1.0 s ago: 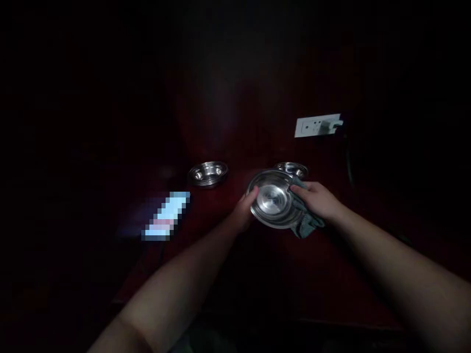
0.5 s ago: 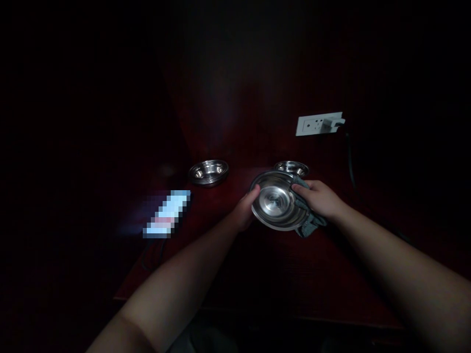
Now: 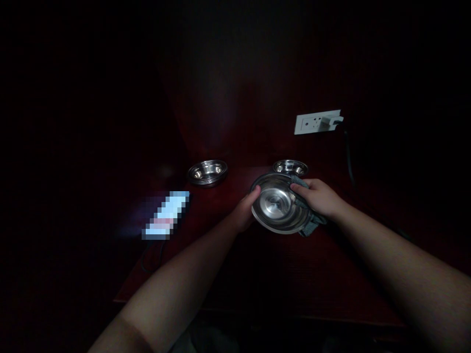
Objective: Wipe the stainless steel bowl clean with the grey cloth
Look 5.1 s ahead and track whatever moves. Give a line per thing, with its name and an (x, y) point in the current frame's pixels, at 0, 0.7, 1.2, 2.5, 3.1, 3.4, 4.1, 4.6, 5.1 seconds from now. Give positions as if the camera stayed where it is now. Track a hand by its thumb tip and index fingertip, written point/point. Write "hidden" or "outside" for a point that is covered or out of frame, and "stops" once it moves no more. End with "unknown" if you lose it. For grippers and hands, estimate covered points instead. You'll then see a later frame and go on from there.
stainless steel bowl: (279, 204) (281, 207) (282, 208) (282, 208) (281, 208) (281, 190) (278, 198) (284, 212) (278, 191)
grey cloth: (309, 214) (311, 213) (311, 213) (311, 213) (311, 212) (308, 200) (310, 210) (315, 210) (307, 204)
left hand: (259, 185)/(277, 190) (261, 186)/(281, 191) (264, 187)/(282, 191) (266, 189)/(280, 190) (264, 188)/(281, 191) (263, 188)/(270, 184) (261, 187)/(276, 195) (260, 189)/(280, 201) (259, 184)/(255, 175)
right hand: (287, 186)/(289, 196) (287, 187)/(289, 196) (286, 187)/(289, 197) (286, 187)/(289, 197) (287, 186)/(289, 195) (295, 176)/(295, 186) (289, 183)/(292, 192) (287, 189)/(290, 196) (293, 178)/(293, 186)

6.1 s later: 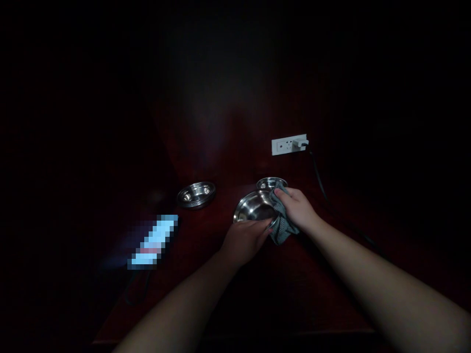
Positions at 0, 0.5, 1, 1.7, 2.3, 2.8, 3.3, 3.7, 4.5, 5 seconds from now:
stainless steel bowl: (256, 208) (257, 211) (252, 215) (263, 229) (267, 236) (265, 234) (256, 223) (255, 222) (260, 230) (260, 228)
grey cloth: (282, 218) (278, 207) (272, 206) (267, 209) (255, 213) (250, 220) (264, 207) (261, 208) (257, 215) (255, 219)
left hand: (273, 230)/(278, 221) (237, 209)/(245, 222) (230, 204)/(241, 206) (241, 207)/(254, 207) (237, 208)/(259, 209) (233, 205)/(259, 203) (236, 203)/(255, 203) (235, 203)/(260, 207) (237, 207)/(256, 207) (233, 205)/(254, 207)
right hand: (274, 188)/(276, 203) (274, 189)/(273, 200) (268, 198)/(272, 210) (263, 206)/(264, 213) (257, 215)/(253, 219) (254, 226)/(242, 221) (259, 211)/(256, 198) (259, 209)/(254, 197) (255, 228)/(248, 206) (254, 233)/(247, 207)

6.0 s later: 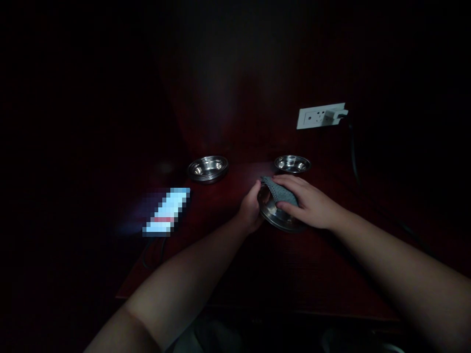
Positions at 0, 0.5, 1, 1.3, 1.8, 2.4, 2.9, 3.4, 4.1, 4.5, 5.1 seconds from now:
stainless steel bowl: (282, 206) (283, 206) (283, 206) (283, 206) (275, 196) (260, 183) (260, 184) (273, 188) (285, 191) stops
grey cloth: (280, 193) (281, 192) (282, 192) (282, 187) (286, 183) (284, 186) (272, 183) (273, 185) (286, 184) (290, 185) (291, 188)
left hand: (260, 181)/(278, 180) (260, 180)/(278, 179) (261, 182)/(278, 182) (260, 184)/(275, 188) (248, 184)/(261, 186) (235, 181)/(247, 172) (235, 177)/(251, 171) (262, 177)/(273, 175) (293, 211)/(298, 208) (283, 206)/(291, 208) (281, 206)/(291, 211)
right hand: (277, 205)/(270, 182) (277, 205)/(270, 181) (277, 203)/(270, 180) (278, 197)/(273, 178) (282, 188)/(280, 173) (286, 189)/(274, 169) (278, 201)/(262, 183) (277, 200)/(262, 179) (287, 192)/(277, 164) (288, 189)/(280, 164) (291, 183)/(278, 169)

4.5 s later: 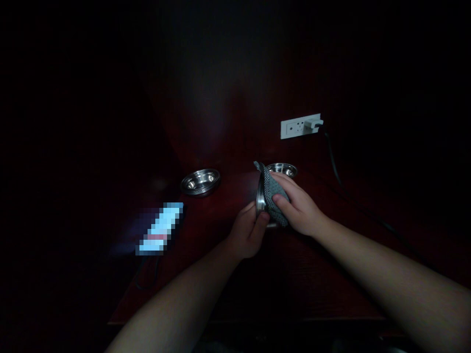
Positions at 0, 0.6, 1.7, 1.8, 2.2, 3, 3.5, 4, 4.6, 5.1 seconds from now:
stainless steel bowl: (269, 199) (269, 201) (266, 200) (266, 201) (265, 205) stops
grey cloth: (274, 194) (277, 196) (270, 194) (270, 195) (261, 195) (257, 199) (265, 200) stops
left hand: (268, 214)/(277, 215) (266, 214)/(278, 219) (278, 216)/(284, 209) (277, 215)/(283, 208) (274, 212)/(279, 210) (288, 228)/(277, 194) (284, 238)/(280, 205) (264, 210)/(275, 206) stops
right hand: (273, 198)/(264, 175) (275, 192)/(264, 179) (270, 204)/(257, 180) (272, 204)/(256, 182) (275, 213)/(254, 199) (273, 226)/(252, 207) (271, 215)/(252, 197) (270, 218)/(253, 196) (267, 222)/(252, 194) (267, 222)/(252, 190)

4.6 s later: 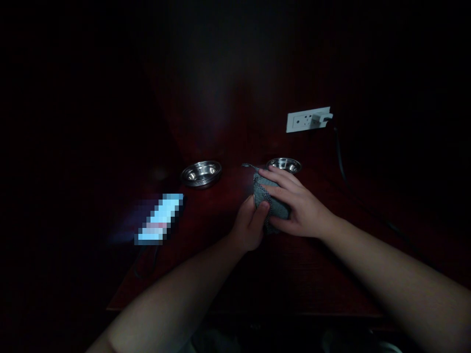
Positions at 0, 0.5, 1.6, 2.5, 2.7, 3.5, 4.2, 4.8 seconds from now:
stainless steel bowl: (266, 200) (267, 202) (271, 197) (272, 196) (268, 196) (254, 188) (262, 188) (260, 189)
grey cloth: (271, 198) (272, 197) (280, 189) (286, 190) (286, 192) (274, 198) (276, 198) (278, 199)
left hand: (268, 203)/(274, 201) (267, 205)/(276, 201) (265, 212)/(278, 211) (265, 208)/(277, 209) (262, 206)/(274, 206) (247, 181)/(263, 182) (284, 222)/(285, 197) (287, 223)/(282, 192)
right hand: (269, 217)/(255, 188) (269, 217)/(257, 184) (279, 188)/(267, 174) (282, 179)/(274, 190) (282, 181)/(271, 189) (268, 198)/(260, 181) (269, 195)/(266, 178) (276, 186)/(265, 188)

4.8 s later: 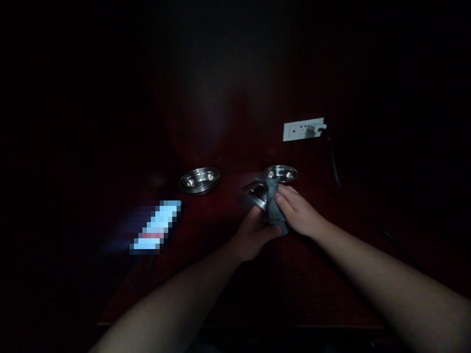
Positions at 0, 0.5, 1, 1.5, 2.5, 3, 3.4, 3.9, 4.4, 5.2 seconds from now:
grey cloth: (276, 207) (275, 208) (275, 205) (280, 200) (290, 185) (265, 192) (262, 196) (263, 199) (269, 195) (273, 192)
left hand: (285, 232)/(280, 200) (270, 216)/(276, 199) (274, 209)/(272, 199) (268, 207)/(267, 199) (269, 207)/(267, 199) (271, 206)/(268, 195) (266, 203)/(265, 195) (257, 197)/(263, 194) (278, 215)/(273, 194) (291, 232)/(281, 201)
right hand: (273, 194)/(263, 196) (266, 206)/(265, 189) (267, 219)/(262, 187) (281, 194)/(271, 188) (299, 177)/(292, 177) (270, 207)/(256, 191) (268, 209)/(255, 190) (265, 208)/(258, 184) (269, 203)/(264, 179) (272, 200)/(268, 180)

